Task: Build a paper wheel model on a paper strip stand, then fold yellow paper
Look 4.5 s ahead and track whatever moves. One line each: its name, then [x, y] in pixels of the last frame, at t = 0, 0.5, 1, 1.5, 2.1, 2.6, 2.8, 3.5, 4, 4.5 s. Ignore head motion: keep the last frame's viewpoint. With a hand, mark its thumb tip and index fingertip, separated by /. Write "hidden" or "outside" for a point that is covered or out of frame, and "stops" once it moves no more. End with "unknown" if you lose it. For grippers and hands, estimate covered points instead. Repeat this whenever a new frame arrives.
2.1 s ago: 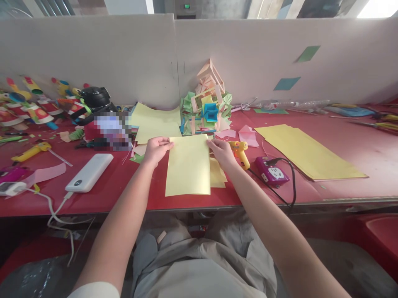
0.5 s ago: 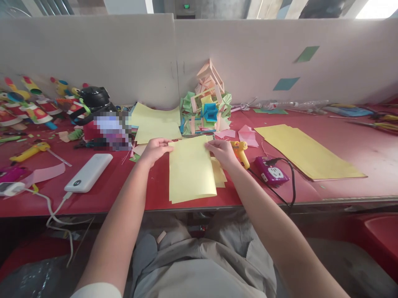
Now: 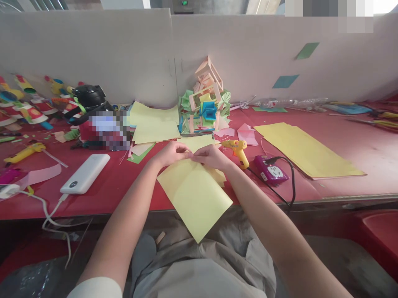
pale yellow paper sheet: [195, 195] [176, 175] [173, 168] [178, 171] [171, 154] [183, 159] [185, 163] stops
left hand: [195, 157]/[193, 157] [173, 142]/[169, 144] [163, 143]/[158, 144] [188, 152]/[190, 154] [168, 132]/[167, 135] [178, 140]/[173, 136] [181, 145]/[176, 140] [180, 146]/[175, 143] [174, 137]/[170, 139] [170, 133]/[169, 140]
right hand: [190, 158]/[193, 161] [194, 161]/[194, 162] [197, 153]/[197, 154] [197, 152]/[192, 152] [199, 140]/[195, 146] [198, 143]/[203, 152] [202, 139]/[203, 145] [202, 140]/[201, 145] [202, 139]/[204, 147] [201, 140]/[203, 148]

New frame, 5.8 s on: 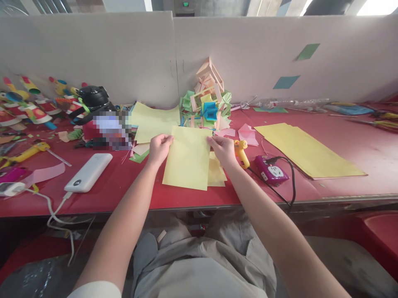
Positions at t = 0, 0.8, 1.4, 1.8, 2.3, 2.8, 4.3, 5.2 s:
pale yellow paper sheet: [188, 157] [190, 147] [188, 143] [189, 146] [177, 158] [178, 162] [181, 167] [185, 165]
left hand: [175, 136]/[174, 140] [178, 138]/[171, 150] [170, 137]/[166, 144] [173, 143]/[170, 147] [160, 147]/[161, 150] [171, 146]/[172, 150] [181, 147]/[183, 148] [160, 146]/[159, 147]
right hand: [207, 137]/[206, 143] [214, 131]/[215, 142] [215, 132]/[213, 141] [214, 132]/[213, 141] [198, 146]/[201, 141] [199, 152]/[201, 143] [197, 152]/[193, 155] [207, 149]/[203, 153]

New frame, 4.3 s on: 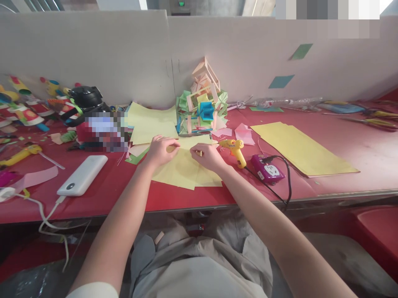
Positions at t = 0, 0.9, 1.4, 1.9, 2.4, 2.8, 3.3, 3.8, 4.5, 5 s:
pale yellow paper sheet: [178, 167] [182, 165] [178, 146] [186, 150] [180, 145] [173, 162] [177, 167] [179, 168] [179, 166] [175, 164]
left hand: [178, 147]/[179, 149] [157, 147]/[156, 148] [157, 134]/[151, 137] [170, 144]/[165, 132] [168, 141]/[167, 140] [149, 152]/[143, 143] [177, 154]/[179, 150] [175, 153]/[179, 148] [173, 151]/[178, 145] [174, 152]/[176, 148]
right hand: [193, 152]/[190, 155] [204, 150]/[200, 153] [203, 138]/[202, 141] [199, 141]/[204, 149] [200, 140]/[207, 147] [206, 143]/[207, 134] [204, 148]/[202, 143] [207, 149]/[202, 145] [205, 152]/[204, 148] [201, 148]/[202, 140]

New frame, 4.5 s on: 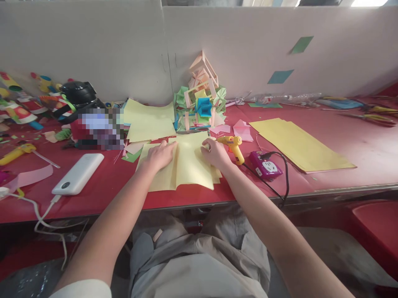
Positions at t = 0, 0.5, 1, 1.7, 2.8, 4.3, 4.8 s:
pale yellow paper sheet: [177, 164] [173, 161] [175, 160] [175, 160] [175, 159] [175, 154] [176, 152]
right hand: [203, 150]/[202, 145] [199, 146]/[200, 137] [204, 147]/[200, 140] [205, 152]/[199, 147] [205, 152]/[203, 149] [199, 151]/[202, 144] [200, 149]/[201, 139]

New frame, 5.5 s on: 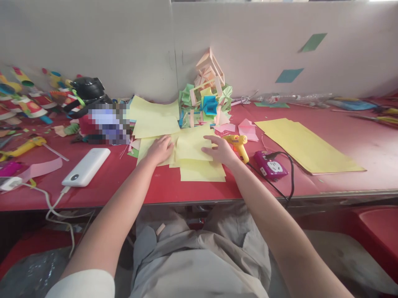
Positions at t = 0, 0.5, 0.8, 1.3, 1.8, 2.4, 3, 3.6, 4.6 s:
pale yellow paper sheet: [190, 145] [191, 144] [193, 143] [194, 148] [195, 151] [192, 156] [195, 148] [200, 113] [191, 120]
stack of small yellow paper sheets: [201, 169] [201, 169] [201, 169] [201, 169] [201, 169] [201, 169] [188, 161] [190, 116] [188, 115]
left hand: [173, 143]/[174, 139] [174, 144]/[172, 137] [173, 143]/[171, 137] [172, 143]/[171, 136] [181, 135]/[181, 133] [162, 143]/[165, 140] [180, 148]/[185, 139] [178, 113]/[176, 113] [177, 111]/[174, 114]
right hand: [202, 148]/[202, 137] [205, 148]/[203, 138] [208, 149]/[204, 138] [208, 151]/[203, 138] [199, 156]/[202, 137] [220, 148]/[220, 143] [203, 152]/[198, 146] [206, 125]/[207, 117] [204, 123]/[204, 118]

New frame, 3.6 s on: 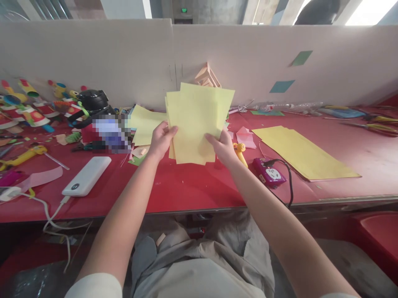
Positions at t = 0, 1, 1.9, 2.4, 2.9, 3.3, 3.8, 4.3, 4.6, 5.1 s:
pale yellow paper sheet: [200, 123] [192, 130] [187, 144] [188, 156] [190, 144] [184, 149] [184, 146] [193, 148] [194, 154] [194, 156]
stack of small yellow paper sheets: [192, 128] [191, 131] [187, 146] [188, 166] [185, 178] stops
left hand: [179, 123]/[177, 122] [179, 121]/[176, 124] [177, 141]/[175, 141] [177, 155]/[174, 156] [171, 136]/[169, 142] [179, 137]/[182, 140] [175, 141]/[176, 137] [186, 145]/[182, 139] [183, 141]/[177, 135] [176, 139]/[169, 132]
right hand: [206, 134]/[207, 126] [204, 132]/[204, 127] [201, 143]/[201, 139] [202, 151]/[203, 151] [204, 146]/[205, 143] [194, 151]/[189, 141] [190, 157]/[183, 147] [195, 145]/[196, 145] [194, 147]/[196, 145] [199, 145]/[199, 144]

